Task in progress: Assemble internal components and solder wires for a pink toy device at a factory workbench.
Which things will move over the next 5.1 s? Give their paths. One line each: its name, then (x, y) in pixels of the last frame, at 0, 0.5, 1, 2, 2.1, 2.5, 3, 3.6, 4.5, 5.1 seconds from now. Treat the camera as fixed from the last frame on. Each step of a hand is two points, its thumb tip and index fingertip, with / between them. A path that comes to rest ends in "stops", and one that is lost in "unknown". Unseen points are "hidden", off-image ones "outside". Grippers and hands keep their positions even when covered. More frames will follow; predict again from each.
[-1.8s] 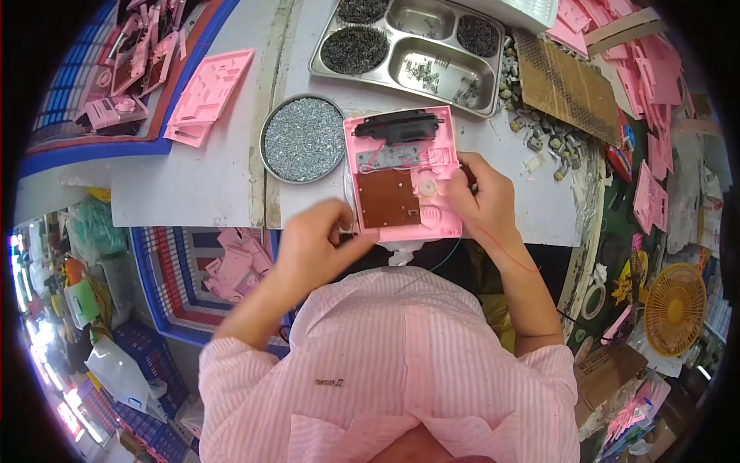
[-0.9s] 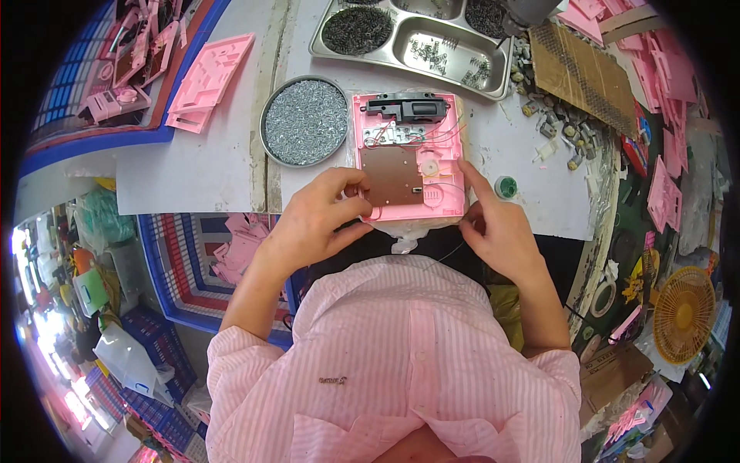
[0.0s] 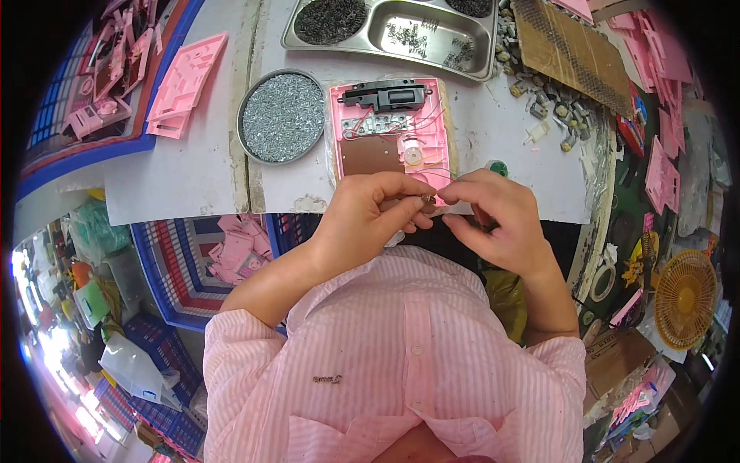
left hand: (416, 200)/(430, 195) (412, 207)/(416, 185) (399, 219)/(406, 208) (344, 206)/(338, 208) (345, 217)/(338, 220) (362, 231)/(356, 212) (365, 233)/(381, 216) (360, 230)/(376, 217) (362, 223)/(378, 209) (451, 44)/(448, 34)
right hand: (450, 221)/(445, 195) (448, 216)/(448, 203) (440, 210)/(439, 202) (399, 234)/(388, 200) (382, 230)/(369, 205) (366, 231)/(370, 216) outside unknown

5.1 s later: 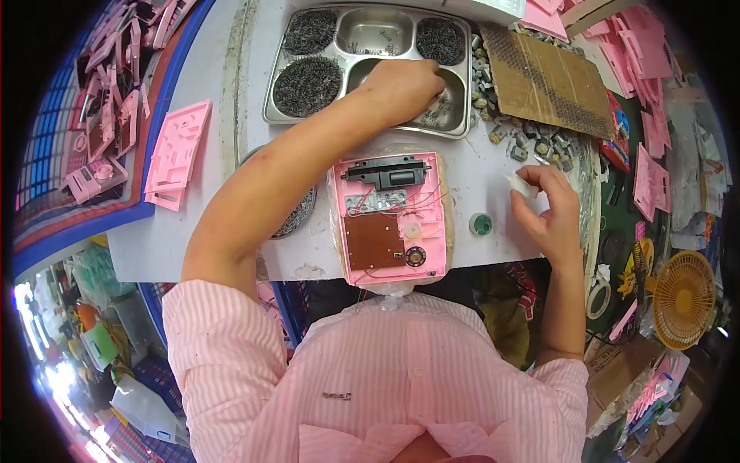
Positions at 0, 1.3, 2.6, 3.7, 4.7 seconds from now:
white plastic latch: (519, 184) (453, 172) (487, 237) (420, 225) (424, 229)
small metal spring: hidden (429, 171) (463, 233) hidden hidden
left hand: (432, 96)/(429, 86) (406, 172)/(425, 167) (416, 246)/(413, 237) (394, 262)/(403, 249) (519, 125)/(502, 116)
right hand: (520, 193)/(527, 175) (452, 183)/(451, 171) (494, 248)/(486, 227) (449, 225)/(443, 204) (536, 219)/(533, 218)

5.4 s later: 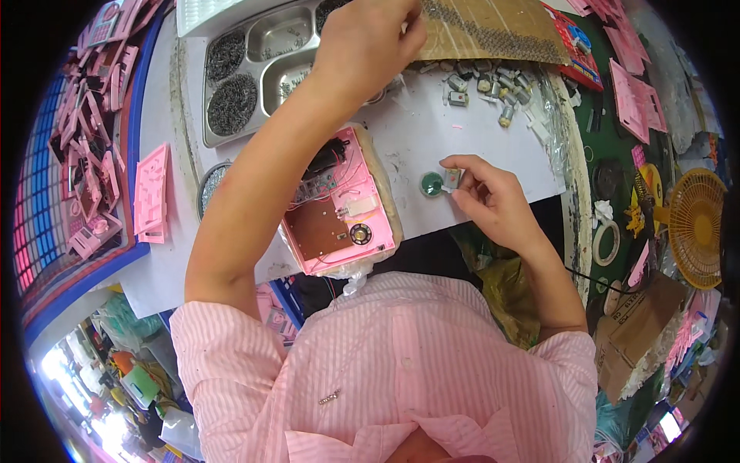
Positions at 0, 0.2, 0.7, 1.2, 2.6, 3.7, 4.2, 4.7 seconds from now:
small silver motor: (452, 178) (440, 180) (417, 213) (382, 225) (371, 177) hidden hidden hidden
small white gear: hidden (330, 126) (355, 189) (376, 240) hidden hidden hidden hidden
left hand: (414, 24)/(402, 17) (368, 114)/(369, 98) (366, 249)/(364, 228) (370, 249)/(353, 213) (317, 211)/(303, 204) (308, 193)/(301, 189) (320, 197)/(315, 193) (325, 195)/(319, 188)
right hand: (460, 196)/(447, 166) (451, 191)/(437, 167) (419, 228)/(411, 183) (386, 247)/(372, 208) (383, 190)/(374, 166) (338, 190)/(334, 182) (346, 191)/(337, 184) (335, 184)/(335, 174)

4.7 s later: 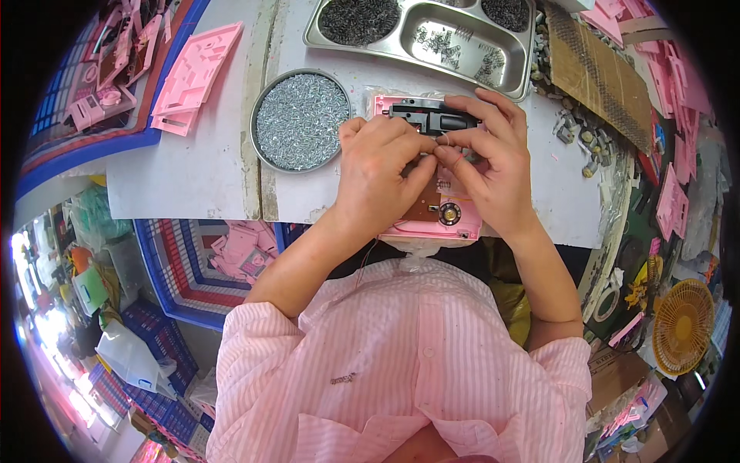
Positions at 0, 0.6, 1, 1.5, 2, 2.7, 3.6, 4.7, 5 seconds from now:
black-handled soldering iron: hidden hidden hidden hidden hidden hidden (611, 314) (539, 234) (541, 227)
left hand: (427, 158)/(427, 149) (403, 159)/(399, 145) (449, 186)/(466, 164) (471, 187)/(477, 173) (451, 197)/(453, 186) (442, 199)/(442, 184) (440, 178)/(441, 170) (455, 171)/(458, 161) (455, 172)/(460, 159)
right hand: (444, 153)/(450, 143) (481, 178)/(488, 173) (471, 199)/(477, 188) (474, 221)/(479, 210) (477, 207)/(487, 192) (482, 177)/(484, 152) (621, 304)/(619, 302) (528, 231)/(541, 216) (531, 223)/(545, 207)

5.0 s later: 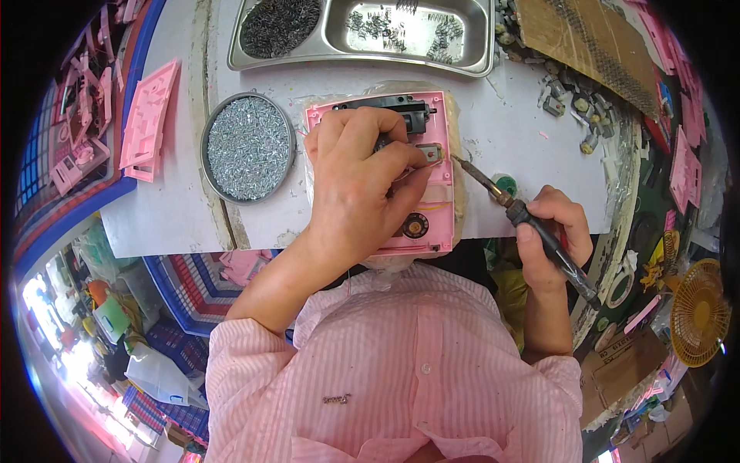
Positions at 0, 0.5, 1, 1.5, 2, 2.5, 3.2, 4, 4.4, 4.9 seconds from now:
black-handled soldering iron: (528, 229) (525, 225) (524, 217) (533, 205) (531, 206) (537, 205) (541, 206) (539, 207) (534, 209) (529, 204)
right hand: (515, 226)/(532, 204) (511, 224)/(529, 203) (514, 216)/(528, 193) (531, 206)/(537, 183) (525, 207)/(534, 184) (530, 206)/(538, 186) (537, 205)/(545, 185) (534, 208)/(543, 186) (523, 209)/(534, 187) (521, 208)/(531, 183)

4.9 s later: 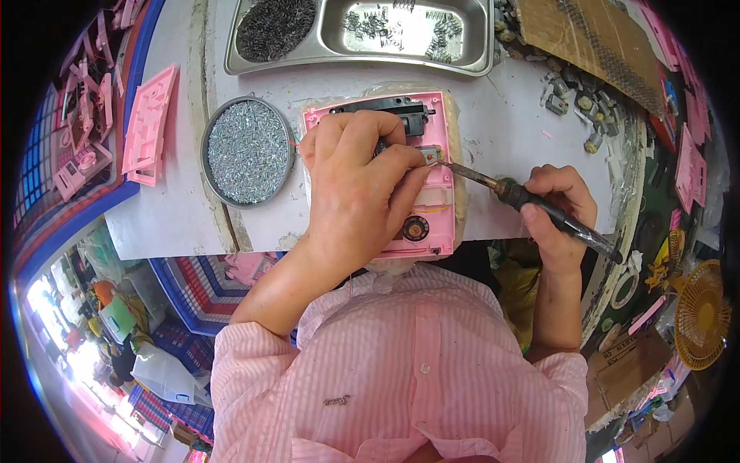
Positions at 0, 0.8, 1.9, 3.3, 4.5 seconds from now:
black-handled soldering iron: (531, 205) (541, 199) (532, 202) (556, 219) (460, 146)
left hand: (417, 173)/(415, 161) (415, 174)/(416, 159) (420, 167)/(417, 159) (365, 183)/(348, 165) (384, 175)/(383, 162)
right hand: (523, 209)/(533, 184) (535, 203)/(543, 178) (523, 208)/(534, 183) (544, 224)/(563, 201) (417, 163)/(416, 92)

